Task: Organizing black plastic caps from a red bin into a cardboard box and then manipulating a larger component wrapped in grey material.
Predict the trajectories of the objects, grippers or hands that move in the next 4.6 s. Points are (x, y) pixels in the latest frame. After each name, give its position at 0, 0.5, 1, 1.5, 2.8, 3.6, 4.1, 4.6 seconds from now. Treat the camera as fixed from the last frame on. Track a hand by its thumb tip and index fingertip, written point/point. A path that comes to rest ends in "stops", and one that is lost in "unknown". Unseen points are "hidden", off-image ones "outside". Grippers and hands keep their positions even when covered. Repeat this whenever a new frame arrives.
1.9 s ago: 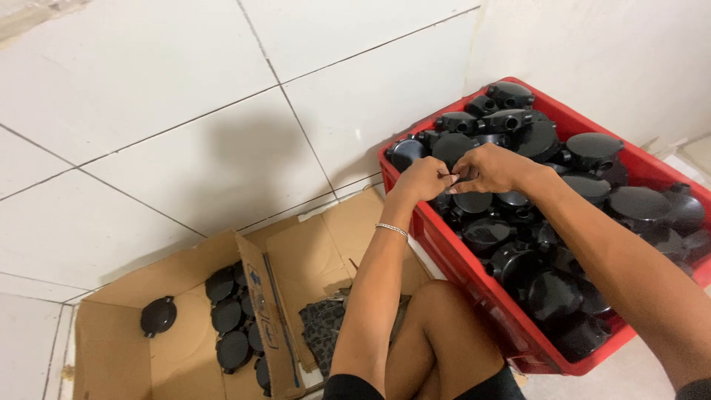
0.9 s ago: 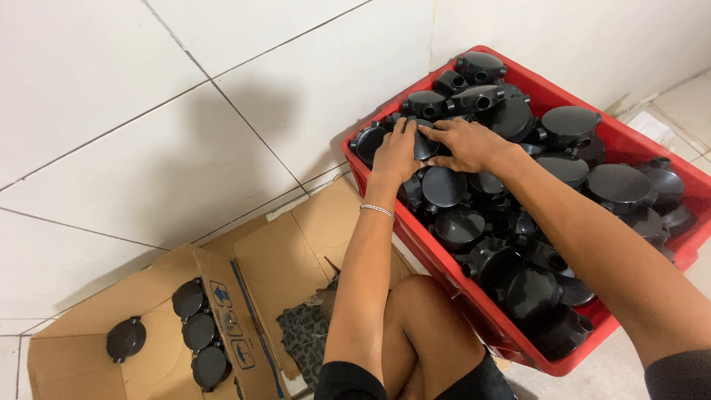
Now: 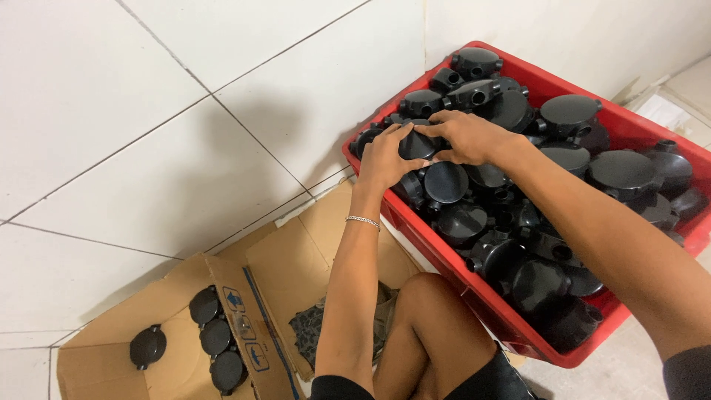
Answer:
round black plastic junction box: (417, 144) (403, 163) (377, 208) (359, 262) (343, 360) (347, 352) (344, 352) (340, 352)
grey-brown rag: hidden (372, 308) (372, 308) (372, 308) (354, 313) (351, 320) (359, 328) (359, 345)
left hand: (420, 163)/(410, 125) (415, 181)/(399, 142) (389, 226)/(373, 188) (369, 279)/(353, 240) (356, 375)/(329, 345) (363, 367)/(331, 341) stops
right hand: (437, 161)/(421, 132) (423, 181)/(408, 150) (397, 222)/(383, 194) (378, 273)/(363, 247) (382, 342)/(350, 315) (356, 323)/(345, 325) (353, 333)/(347, 314) (351, 360)/(336, 355)

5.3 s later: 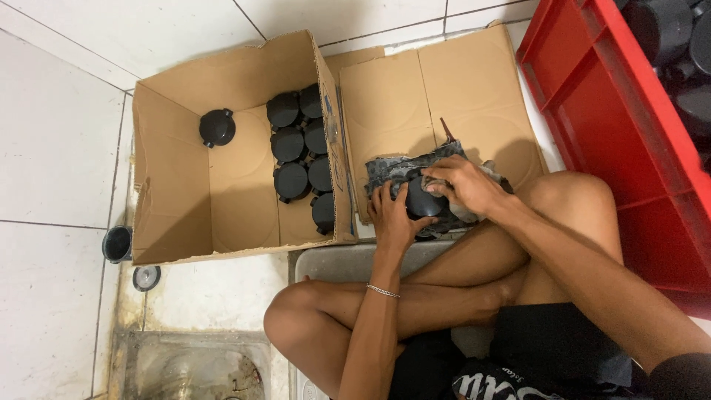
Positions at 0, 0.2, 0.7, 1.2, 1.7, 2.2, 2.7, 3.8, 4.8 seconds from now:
grey-brown rag: (462, 193) (470, 189) (462, 197) (459, 200) (451, 197) (448, 202) (452, 201) (449, 203) (440, 203)
left hand: (435, 218)/(407, 186) (436, 220)/(407, 186) (429, 219)/(405, 188) (427, 220)/(403, 189) (418, 218)/(398, 190) (421, 221)/(397, 191) stops
right hand: (429, 189)/(424, 175) (429, 201)/(422, 189) (425, 198)/(416, 185) (440, 216)/(431, 199) (417, 204)/(407, 191) (433, 198)/(427, 189) (433, 220)/(425, 216) (439, 211)/(431, 204) (430, 193)/(422, 187)

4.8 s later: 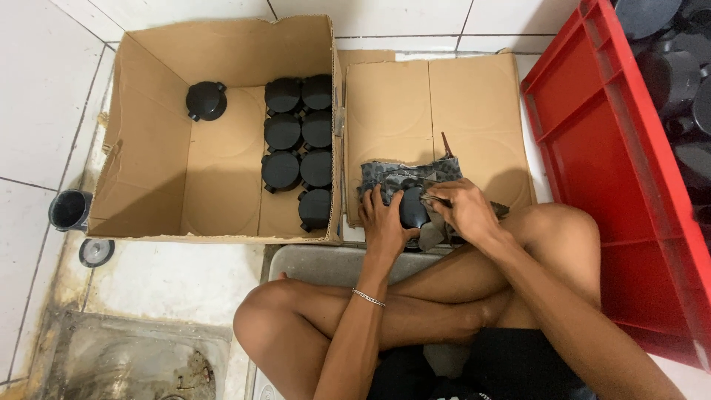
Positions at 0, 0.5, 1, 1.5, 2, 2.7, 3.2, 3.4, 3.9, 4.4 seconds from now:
grey-brown rag: (447, 213) (460, 210) (453, 205) (457, 210) (454, 199) (456, 203) (460, 205) (460, 203) (457, 199) (466, 203)
right hand: (435, 202)/(428, 195) (428, 231)/(421, 223) (418, 207)/(411, 206) (444, 211)/(438, 209) (418, 223)/(412, 223) (428, 205)/(419, 203) (439, 235)/(428, 223) (440, 226)/(438, 207) (412, 222)/(407, 204) (433, 234)/(443, 212)

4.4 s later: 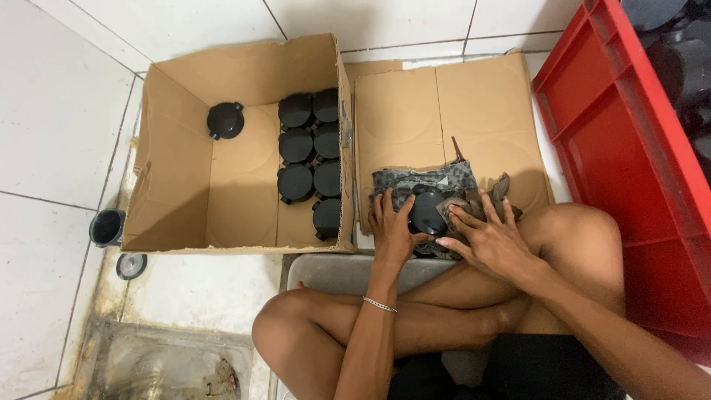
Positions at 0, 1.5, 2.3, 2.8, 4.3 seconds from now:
grey-brown rag: (475, 211) (470, 202) stops
right hand: (443, 243)/(454, 220) (424, 222)/(433, 198) (429, 218)/(426, 203) (423, 221)/(421, 207) (423, 238)/(419, 234)

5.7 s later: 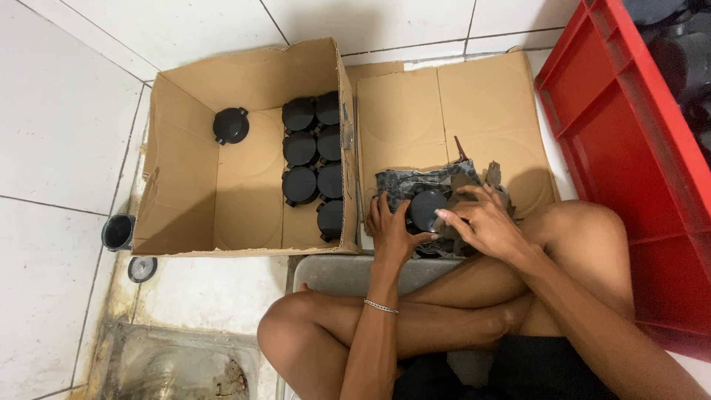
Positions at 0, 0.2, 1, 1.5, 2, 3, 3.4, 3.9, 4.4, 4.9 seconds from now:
left hand: (435, 235)/(409, 202) (440, 234)/(407, 203) (440, 231)/(406, 202) (428, 233)/(405, 206) (437, 236)/(406, 206) (440, 238)/(408, 203) (438, 241)/(408, 205) (442, 239)/(408, 202) (437, 219)/(412, 204) (432, 214)/(414, 188)
right hand: (443, 216)/(454, 229) (441, 204)/(449, 211) (438, 209)/(441, 205) (426, 236)/(429, 238) (444, 213)/(456, 225) (445, 212)/(448, 217) (429, 228)/(416, 211) (449, 208)/(442, 196) (442, 209)/(439, 180) (454, 199)/(446, 171)

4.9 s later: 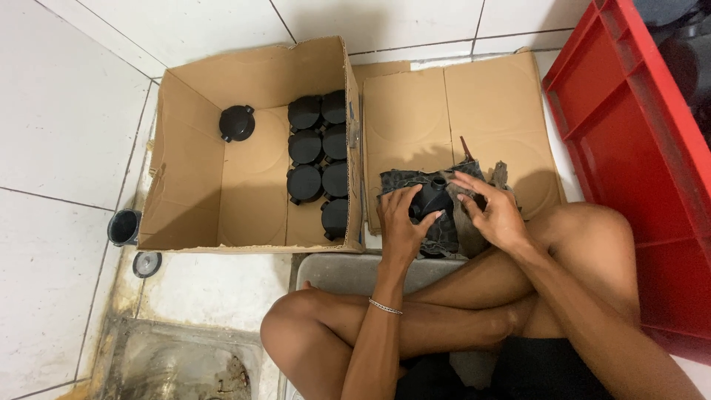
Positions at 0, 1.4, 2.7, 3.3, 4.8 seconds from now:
round black plastic junction box: (431, 201) (423, 212) (425, 207) (423, 209) (421, 211)
grey-brown rag: (474, 208) (464, 207) (466, 197) (461, 195) (459, 198)
right hand: (461, 198)/(454, 170) (449, 216)/(428, 198) (439, 208)/(428, 199) (440, 209)/(426, 195) (435, 214)/(424, 201)

